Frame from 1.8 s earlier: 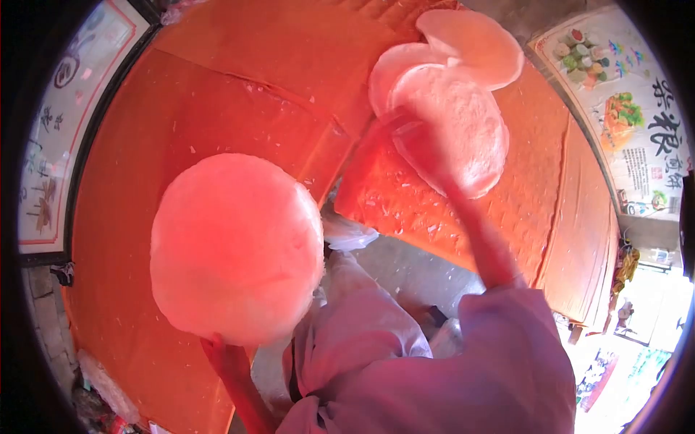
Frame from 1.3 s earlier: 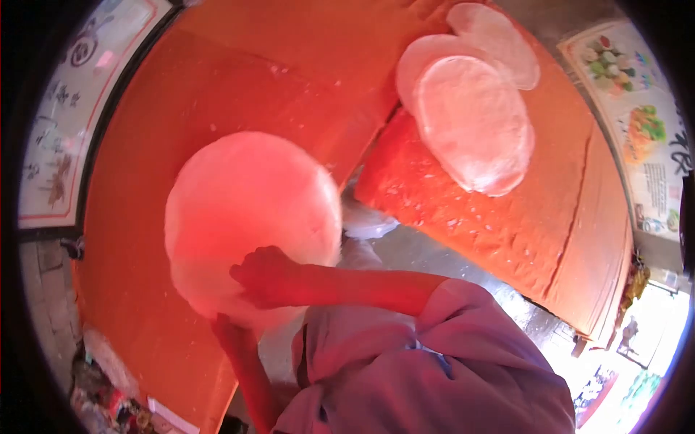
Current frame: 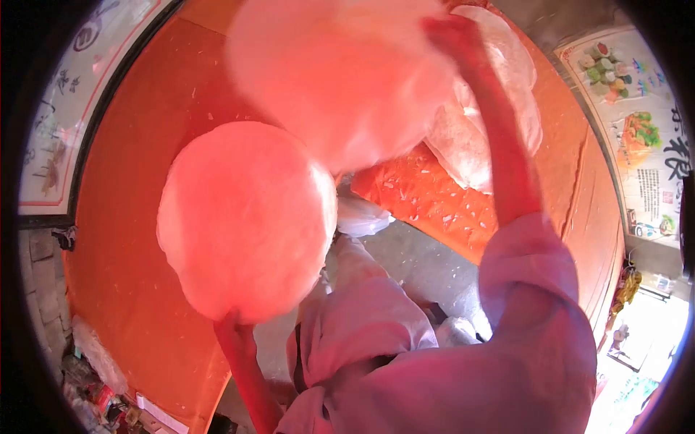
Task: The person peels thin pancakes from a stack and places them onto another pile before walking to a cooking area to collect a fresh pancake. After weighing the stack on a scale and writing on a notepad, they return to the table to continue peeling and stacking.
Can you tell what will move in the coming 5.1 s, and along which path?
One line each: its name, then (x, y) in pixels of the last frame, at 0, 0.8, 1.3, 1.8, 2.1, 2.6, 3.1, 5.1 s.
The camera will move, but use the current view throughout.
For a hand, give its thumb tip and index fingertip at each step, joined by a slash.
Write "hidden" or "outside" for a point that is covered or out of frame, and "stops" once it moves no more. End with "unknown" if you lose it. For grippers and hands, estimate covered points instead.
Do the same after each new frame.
thin round pancake: (247, 220) (341, 106) (406, 44) stops
thin round pancake: hidden (244, 221) (244, 221) (239, 219) (273, 146) (498, 176) stops
thin round pancake: hidden hidden hidden hidden (241, 246) (241, 246) (242, 211) (538, 122)
left hand: (233, 309)/(225, 291) (210, 312)/(204, 302) (199, 311)/(201, 293) (198, 301)/(199, 286) (214, 298)/(218, 285) (196, 298)/(204, 278) (207, 282)/(201, 267) (208, 265)/(210, 255)
right hand: (434, 22)/(432, 25) (460, 109)/(450, 108) (308, 276)/(307, 241) (233, 285)/(234, 279) (351, 164)/(348, 168) (465, 226)/(481, 220) (239, 270)/(240, 264) (288, 161)/(287, 157)

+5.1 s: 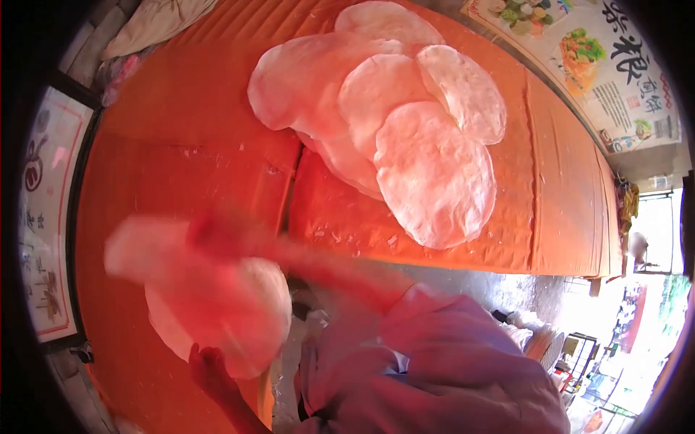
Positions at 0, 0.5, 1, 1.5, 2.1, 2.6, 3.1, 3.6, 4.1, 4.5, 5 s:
thin round pancake: (190, 266) (457, 37) stops
thin round pancake: hidden (217, 298) (217, 298) (213, 299) (207, 305) (204, 309) (187, 287) (369, 143) (333, 179) stops
thin round pancake: hidden hidden hidden hidden hidden hidden (216, 341) (216, 341) (196, 310) (186, 297) (289, 90)
left hand: (195, 354)/(195, 344) (208, 379)/(207, 375) (205, 388)/(205, 376) (200, 379)/(196, 365) (197, 386)/(193, 360) (194, 381)/(189, 361) (209, 377)/(209, 359) (205, 388)/(199, 364) (203, 379)/(192, 362) (216, 378)/(213, 361) (209, 383)/(207, 363)
right hand: (217, 254)/(217, 248) (469, 92)/(464, 92) (230, 354)/(217, 333) (225, 363)/(224, 355) (217, 362)/(214, 351) (219, 371)/(213, 362) (191, 288)/(194, 290) (422, 181)/(439, 177) (216, 354)/(215, 347) (190, 311)/(195, 309) (317, 96)/(329, 83)

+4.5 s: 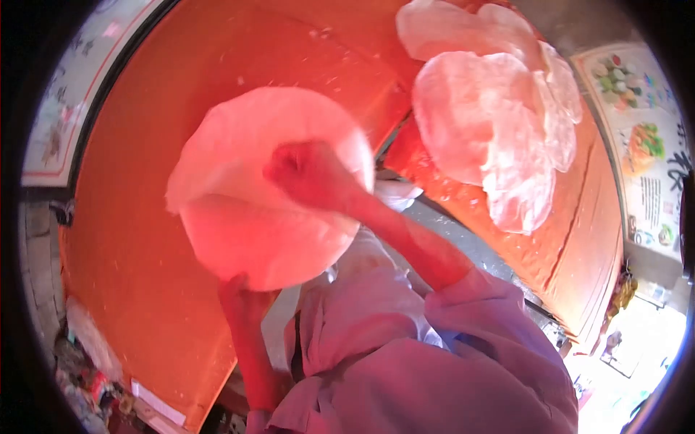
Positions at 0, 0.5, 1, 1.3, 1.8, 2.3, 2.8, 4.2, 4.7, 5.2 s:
thin round pancake: (269, 157) (464, 39) (468, 52) stops
thin round pancake: (271, 239) (271, 239) (267, 177) (267, 182) (276, 182) outside (489, 10) (489, 10) hidden hidden
thin round pancake: hidden hidden hidden hidden hidden (276, 186) (276, 179) (557, 201) (550, 201) (550, 201)
thin round pancake: hidden hidden hidden hidden hidden hidden hidden (278, 188) (278, 173) (271, 176)
left hand: (244, 274)/(245, 253) (236, 276)/(239, 252) (237, 261)/(227, 238) (235, 263)/(230, 246) (246, 275)/(238, 260) (245, 271)/(237, 254) (243, 256)/(232, 233) (236, 273)/(235, 250) (255, 246)/(242, 222) (243, 258)/(235, 240)
right hand: (281, 168)/(285, 170) (486, 56)/(492, 53) (277, 247)/(274, 238) (271, 246)/(271, 243) (256, 265)/(267, 255) outside (279, 232)/(266, 212) (535, 237)/(531, 234) (295, 266)/(287, 232) (280, 242)/(278, 233)

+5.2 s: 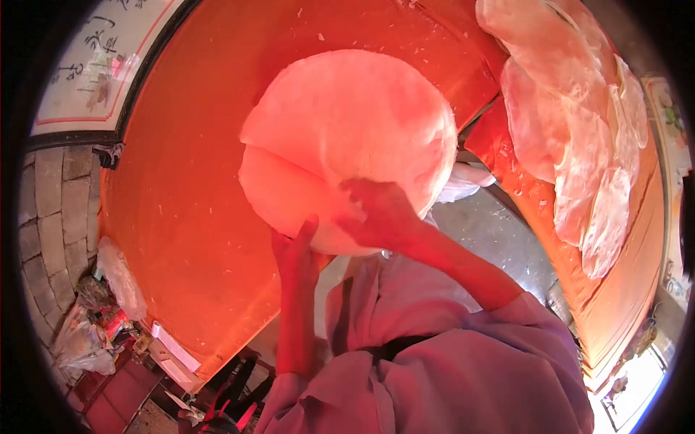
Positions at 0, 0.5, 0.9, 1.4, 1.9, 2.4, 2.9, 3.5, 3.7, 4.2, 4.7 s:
thin round pancake: (347, 136) (433, 54) (543, 95) (532, 91) stops
thin round pancake: hidden (406, 150) (406, 150) (344, 142) (338, 148) (337, 143) (348, 147) outside (504, 34) stops
left hand: (309, 216)/(300, 196) (306, 224)/(308, 205) (302, 231)/(311, 206) (311, 208)/(305, 184) (304, 219)/(300, 202) (291, 210)/(299, 191) (298, 218)/(299, 206) (296, 222)/(300, 203) (294, 225)/(301, 198) (303, 213)/(296, 193) (296, 215)/(292, 203)
right hand: (351, 205)/(351, 195) (538, 71)/(524, 61) (573, 157)/(566, 162) (347, 220)/(344, 193) (344, 213)/(342, 195) (323, 232)/(327, 193) (334, 209)/(339, 204) (570, 18)/(565, 17) (498, 105)/(485, 100) (334, 202)/(330, 185) (310, 220)/(321, 203)

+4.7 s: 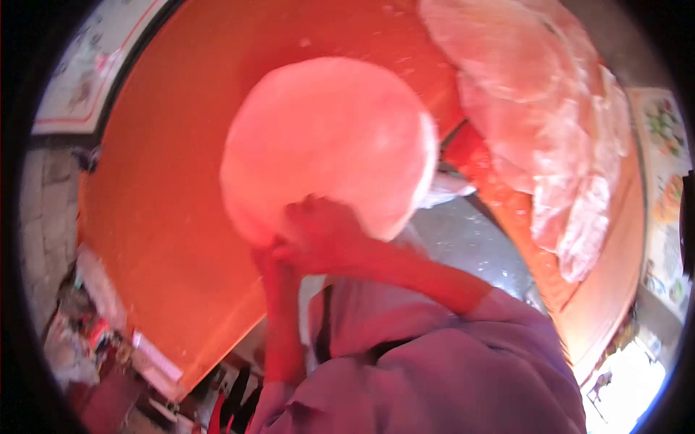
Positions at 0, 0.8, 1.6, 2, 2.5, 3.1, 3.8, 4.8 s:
thin round pancake: (329, 152) outside hidden hidden hidden hidden hidden hidden
thin round pancake: hidden (332, 160) (329, 147) (330, 145) (492, 77) (478, 95) stops
thin round pancake: hidden hidden hidden hidden (331, 162) (328, 157) (327, 158) (430, 6)
left hand: (276, 228)/(271, 214) (274, 236)/(274, 220) (281, 227)/(274, 211) (282, 230)/(274, 215) (278, 234)/(267, 217) (292, 224)/(285, 202) (291, 236)/(284, 218) (268, 239)/(260, 231)
right hand: (290, 234)/(301, 217) (554, 13)/(545, 11) (324, 208)/(326, 202) (300, 202)/(306, 194) (565, 79)/(558, 78) (333, 225)/(327, 208) (332, 224)/(332, 214) outside

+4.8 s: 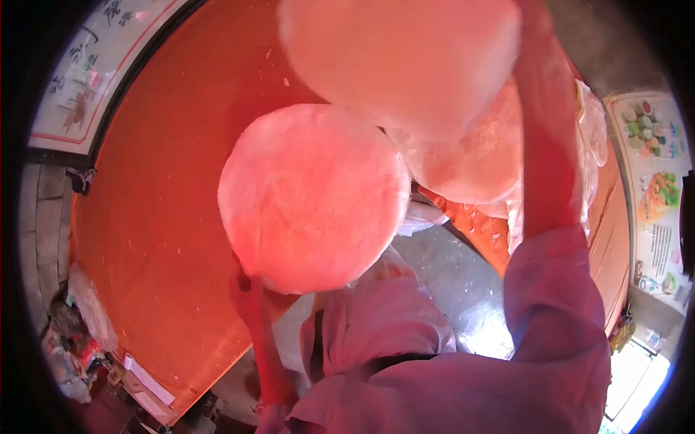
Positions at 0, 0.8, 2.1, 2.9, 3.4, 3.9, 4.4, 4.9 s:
thin round pancake: (400, 49) (419, 56) hidden hidden hidden hidden hidden hidden
thin round pancake: (314, 199) (308, 197) (443, 92) (453, 110) stops
thin round pancake: hidden hidden (305, 208) (305, 208) (302, 202) (280, 214) (485, 153) (522, 170)
left hand: (256, 272)/(248, 264) (236, 268)/(248, 256) (255, 268)/(247, 254) (237, 316)/(249, 303) (230, 308)/(240, 284) (263, 306)/(260, 292) (246, 297)/(251, 283) (250, 298)/(257, 280)
right hand: outside (289, 295)/(275, 253) (511, 66)/(503, 65) (287, 308)/(284, 290) (271, 302)/(269, 293) (268, 295)/(278, 287) (563, 237)/(558, 242) (625, 202)/(623, 199)

